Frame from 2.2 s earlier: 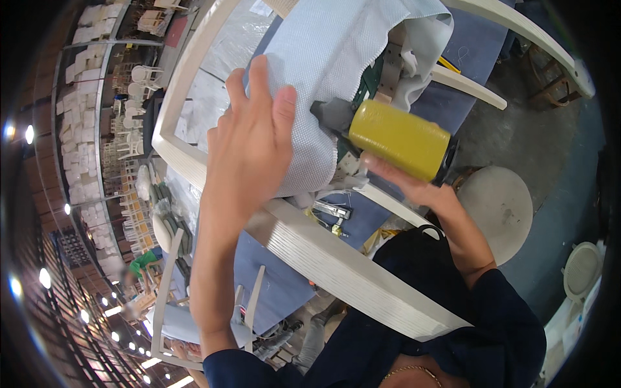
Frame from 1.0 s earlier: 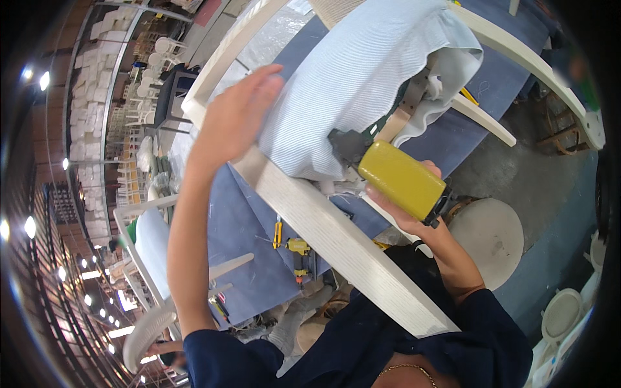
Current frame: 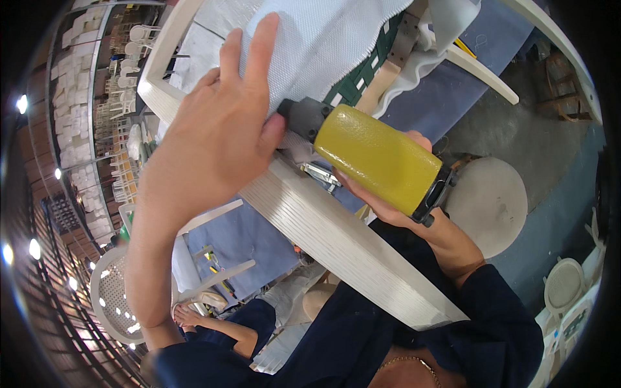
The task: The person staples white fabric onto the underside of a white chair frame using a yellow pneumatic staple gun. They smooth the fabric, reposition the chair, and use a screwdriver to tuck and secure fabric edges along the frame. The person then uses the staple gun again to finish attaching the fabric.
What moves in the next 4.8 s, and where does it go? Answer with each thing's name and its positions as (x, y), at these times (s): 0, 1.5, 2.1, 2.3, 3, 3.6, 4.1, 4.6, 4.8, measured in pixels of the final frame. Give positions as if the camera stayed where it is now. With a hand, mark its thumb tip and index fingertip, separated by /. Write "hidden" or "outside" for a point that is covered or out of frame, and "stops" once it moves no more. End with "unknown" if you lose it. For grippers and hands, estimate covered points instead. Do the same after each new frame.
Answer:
white wooden armchair with fabric-covered seat: (325, 48) (323, 44) (328, 21) (333, 22) (332, 42) (335, 41) outside (364, 4) (351, 11)
yellow pneumatic staple gun: (372, 158) (352, 147) (418, 189) (495, 178) (483, 21) (479, 27) (476, 32) (493, 39) (537, 132)
left hand: (252, 112)/(269, 23) (187, 116)/(160, 112) (167, 59)/(161, 53) (176, 45)/(164, 39) (172, 93)/(152, 89) (170, 85)/(149, 82) outside outside outside
right hand: (340, 178)/(337, 157) (337, 184)/(335, 157) (411, 204)/(420, 173) (490, 194)/(504, 170) (485, 45)/(477, 28) outside (468, 51)/(458, 21) (497, 51)/(491, 32) (532, 124)/(528, 116)

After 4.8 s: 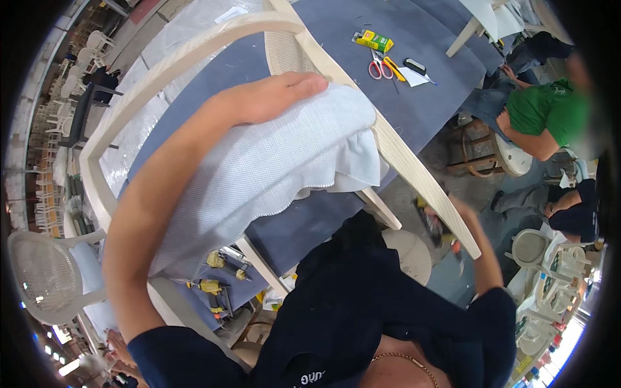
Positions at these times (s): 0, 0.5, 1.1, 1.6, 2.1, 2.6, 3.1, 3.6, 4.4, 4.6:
white wooden armchair with fabric-covered seat: (267, 160) (285, 184) (290, 160) (286, 158) (273, 162) (247, 177) (231, 182) (202, 212) (242, 162) (236, 182)
yellow pneumatic staple gun: (432, 219) (397, 243) (375, 209) (372, 207) (363, 215) (362, 234) hidden hidden hidden hidden
left hand: (321, 82)/(316, 78) (320, 123)/(330, 90) (289, 148)/(335, 107) (288, 157)/(334, 108) (285, 160)/(332, 111) (265, 169)/(262, 73) (124, 209)/(94, 194) (127, 217)/(115, 204) (128, 205)/(124, 196) (114, 241)/(108, 230)
right hand: (427, 214)/(425, 205) (376, 253)/(384, 243) (329, 221)/(339, 199) (331, 217)/(337, 196) (323, 225)/(332, 203) (350, 234)/(351, 218) (436, 181)/(435, 172) (371, 104)/(372, 97) (317, 51)/(309, 57) (320, 37)/(308, 44)

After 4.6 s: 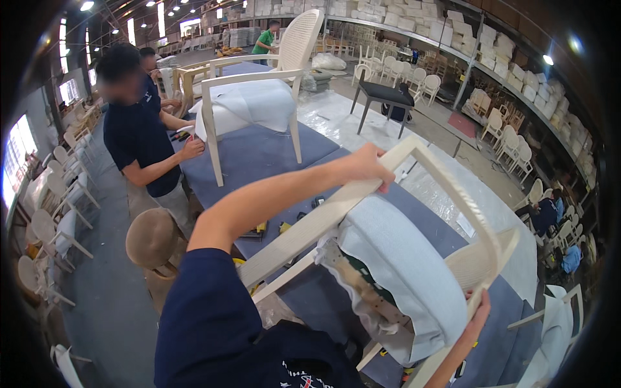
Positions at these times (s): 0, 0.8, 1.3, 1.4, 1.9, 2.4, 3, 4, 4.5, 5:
white wooden armchair with fabric-covered seat: (403, 262) (393, 189) (426, 207) (436, 221) (471, 250) (472, 255) (420, 266) (438, 266) (446, 263) (436, 278)
left hand: (390, 178)/(388, 169) (308, 124)/(310, 113) (456, 303)/(458, 275) (452, 336)/(461, 316) (429, 358)/(445, 345) (387, 141)/(379, 137) (310, 167)/(299, 163) (281, 166)/(274, 158) (310, 163)/(301, 142) (332, 147)/(311, 133)
right hand: (482, 288)/(476, 284) (533, 179)/(538, 164) (530, 182)/(522, 175) (547, 213)/(540, 201) (544, 270)/(540, 261) (547, 280)/(546, 264) (551, 289)/(548, 278) (517, 294)/(499, 292) (524, 270)/(518, 264) (459, 343)/(447, 331)

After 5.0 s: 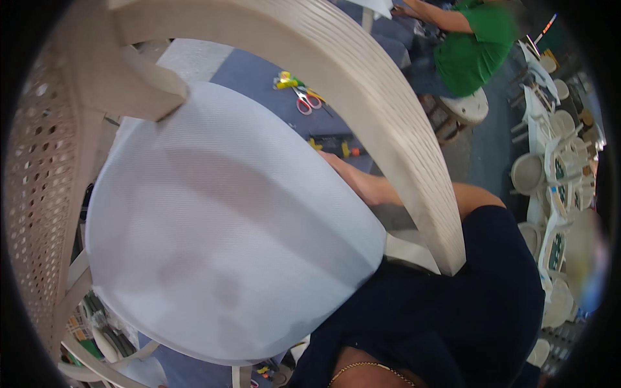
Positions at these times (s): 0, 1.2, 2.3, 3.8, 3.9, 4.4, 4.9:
white wooden armchair with fabric-covered seat: (228, 223) (177, 238) (180, 218) (183, 205) (184, 205) (181, 193) (180, 171)
long screwdriver with yellow and blue handle: hidden hidden (317, 174) (287, 157) (292, 160) (317, 82) (271, 62)
left hand: (159, 385)/outside (378, 301)/(305, 280) (220, 332)/(209, 342) (180, 143)/(168, 136) (181, 144)/(165, 136) (235, 147)/(190, 131) (230, 144)/(199, 133)
right hand: (318, 143)/(300, 154) (222, 63)/(209, 91) (331, 193)/(332, 177) (275, 179)/(278, 163) (279, 178)/(282, 169) (335, 58)/(328, 77) (287, 36)/(282, 56)

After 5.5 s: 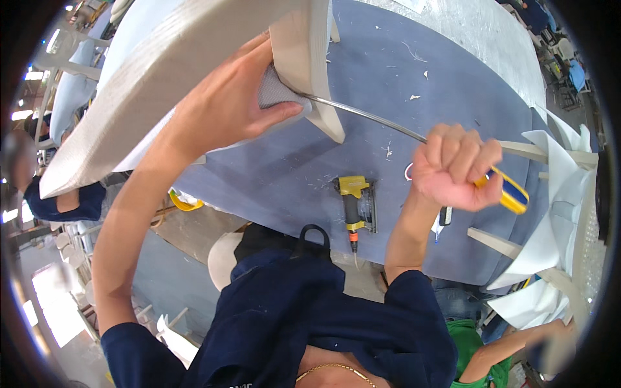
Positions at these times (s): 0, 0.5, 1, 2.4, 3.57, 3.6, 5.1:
white wooden armchair with fabric-covered seat: (189, 73) (187, 78) (188, 76) (189, 76) (185, 86) (186, 85) (196, 63)
long screwdriver with yellow and blue handle: (456, 163) (468, 151) (419, 99) (415, 96) (441, 108) (442, 110) (393, 152)
thin metal upholstery needle: (406, 202) (406, 202) (406, 202) (406, 202) (406, 202) (406, 202) (393, 214)
left hand: (300, 109)/(298, 57) (295, 103)/(293, 55) (300, 108)/(293, 61) (300, 105)/(290, 62) (303, 102)/(294, 57) (303, 101)/(294, 56) (284, 113)/(299, 36)
right hand: (503, 181)/(474, 178) (518, 192)/(484, 172) (455, 97)/(442, 107) (449, 87)/(440, 102) (495, 108)/(477, 123) (490, 105)/(474, 121) (401, 209)/(417, 204)

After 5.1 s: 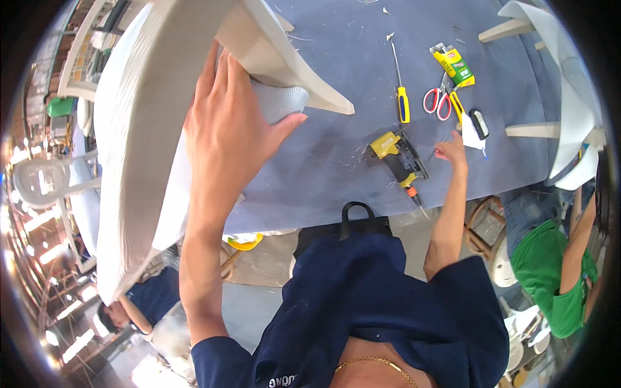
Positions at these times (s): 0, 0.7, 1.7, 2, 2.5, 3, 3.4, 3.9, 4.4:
white wooden armchair with fabric-covered seat: (180, 116) (230, 74) (226, 80) (239, 74) (251, 95) (256, 94) (254, 91) (255, 111) (261, 104)
thin metal upholstery needle: (434, 152) (297, 122) (276, 127) (273, 106) (266, 92) (276, 102) (273, 105) (321, 96) (281, 86)
left hand: (284, 113)/(252, 41) (274, 121)/(287, 44) (269, 121)/(284, 53) (273, 105)/(290, 37) (284, 99)/(269, 51) (288, 92)/(281, 36) (279, 104)/(282, 46) (291, 92)/(274, 47) (298, 89)/(270, 48)
right hand: (438, 144)/(450, 132) (321, 108)/(327, 105) (292, 117)/(312, 117) (290, 102)/(315, 107) (297, 104)/(314, 100) (305, 110)/(324, 108) (287, 102)/(307, 108) (312, 101)/(311, 103) (303, 104)/(309, 104)

